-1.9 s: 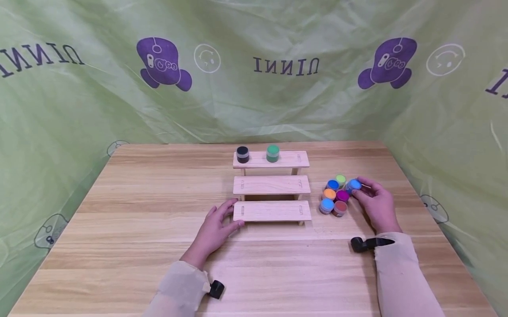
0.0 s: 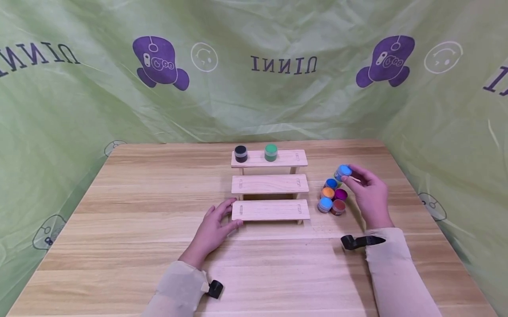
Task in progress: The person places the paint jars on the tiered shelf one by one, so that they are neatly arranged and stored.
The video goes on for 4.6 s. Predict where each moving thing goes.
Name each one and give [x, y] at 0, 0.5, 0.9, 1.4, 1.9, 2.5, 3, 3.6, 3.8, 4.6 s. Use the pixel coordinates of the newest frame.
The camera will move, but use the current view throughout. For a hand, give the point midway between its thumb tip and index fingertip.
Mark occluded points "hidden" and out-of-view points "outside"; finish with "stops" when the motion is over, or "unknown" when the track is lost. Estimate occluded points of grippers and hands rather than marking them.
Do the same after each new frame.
light blue paint jar: [343, 173] [335, 169] [329, 167] [322, 163] [317, 159] [305, 156] [301, 153] stops
right hand: [346, 171] [338, 167] [333, 164] [325, 160] [318, 156] [306, 153] [302, 151] [301, 150] [300, 149] [306, 153]

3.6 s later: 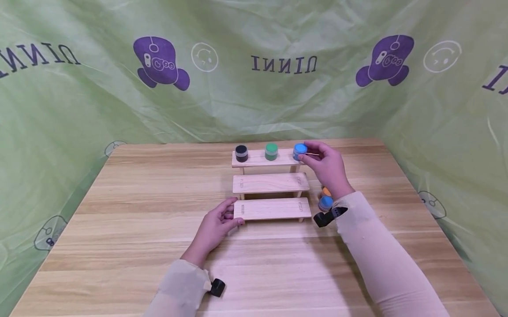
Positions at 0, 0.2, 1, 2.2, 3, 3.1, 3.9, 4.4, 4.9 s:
right hand: [301, 149] [301, 149] [307, 152] [335, 171] [345, 181] [345, 182] [345, 190] stops

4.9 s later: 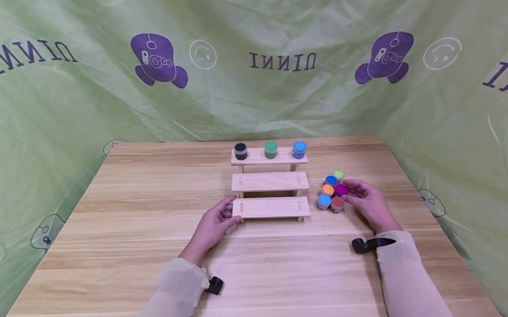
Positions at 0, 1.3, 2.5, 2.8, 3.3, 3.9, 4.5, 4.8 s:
magenta paint jar: [341, 190] [344, 184] [323, 183] [317, 182] [304, 180] [284, 179] [269, 178] [262, 178]
right hand: [345, 188] [348, 181] [326, 181] [319, 180] [306, 179] [286, 178] [270, 178] [263, 178]

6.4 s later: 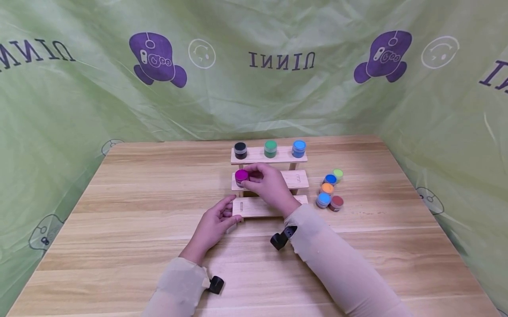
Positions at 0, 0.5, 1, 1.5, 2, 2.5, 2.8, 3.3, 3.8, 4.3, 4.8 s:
right hand: [241, 177] [246, 176] [254, 178] [265, 179] [275, 180] [282, 182] [289, 183] [302, 185] [314, 186] [324, 190] [331, 193]

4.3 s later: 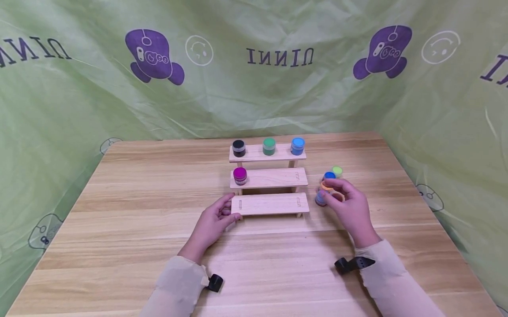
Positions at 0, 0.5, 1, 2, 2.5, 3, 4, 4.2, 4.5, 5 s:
reddish brown paint jar: [337, 198] [337, 198] [336, 200] [338, 200] [340, 199] [341, 194] [322, 182] [317, 180] [309, 178] [299, 176]
right hand: [323, 187] [330, 190] [334, 192] [337, 198] [341, 195] [340, 192] [321, 179] [317, 178] [309, 176] [298, 174]

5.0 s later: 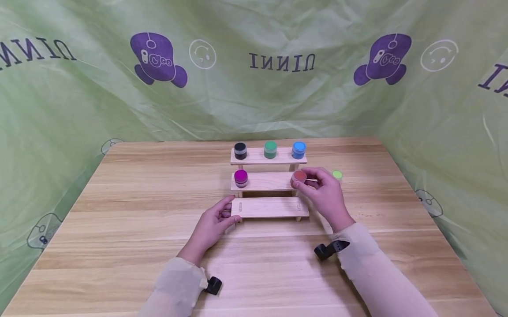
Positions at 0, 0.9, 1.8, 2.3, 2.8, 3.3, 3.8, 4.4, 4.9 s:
reddish brown paint jar: [299, 179] [284, 177] [273, 176] stops
right hand: [298, 177] [283, 174] [271, 175] [269, 175] [271, 174] [281, 177] [292, 184] [302, 186] [309, 188]

